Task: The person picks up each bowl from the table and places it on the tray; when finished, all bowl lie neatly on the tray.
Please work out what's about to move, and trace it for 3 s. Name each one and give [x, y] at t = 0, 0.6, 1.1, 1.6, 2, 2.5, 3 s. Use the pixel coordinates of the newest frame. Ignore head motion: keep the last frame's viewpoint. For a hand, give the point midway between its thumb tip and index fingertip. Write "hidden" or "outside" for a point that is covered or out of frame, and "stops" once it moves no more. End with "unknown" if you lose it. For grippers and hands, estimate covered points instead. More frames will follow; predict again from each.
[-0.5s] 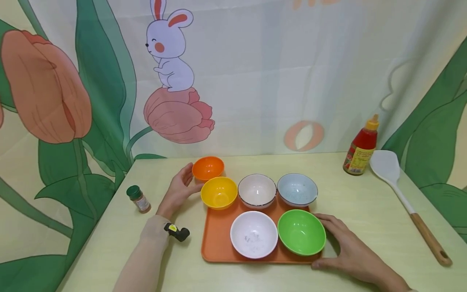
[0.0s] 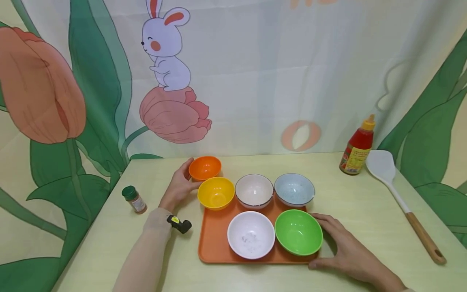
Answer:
orange plastic bowl: [205, 168] [191, 166] [187, 162] [194, 184] [198, 214] [206, 231] [209, 234]
left hand: [202, 167] [192, 165] [187, 161] [193, 182] [198, 209] [206, 223] [209, 225]

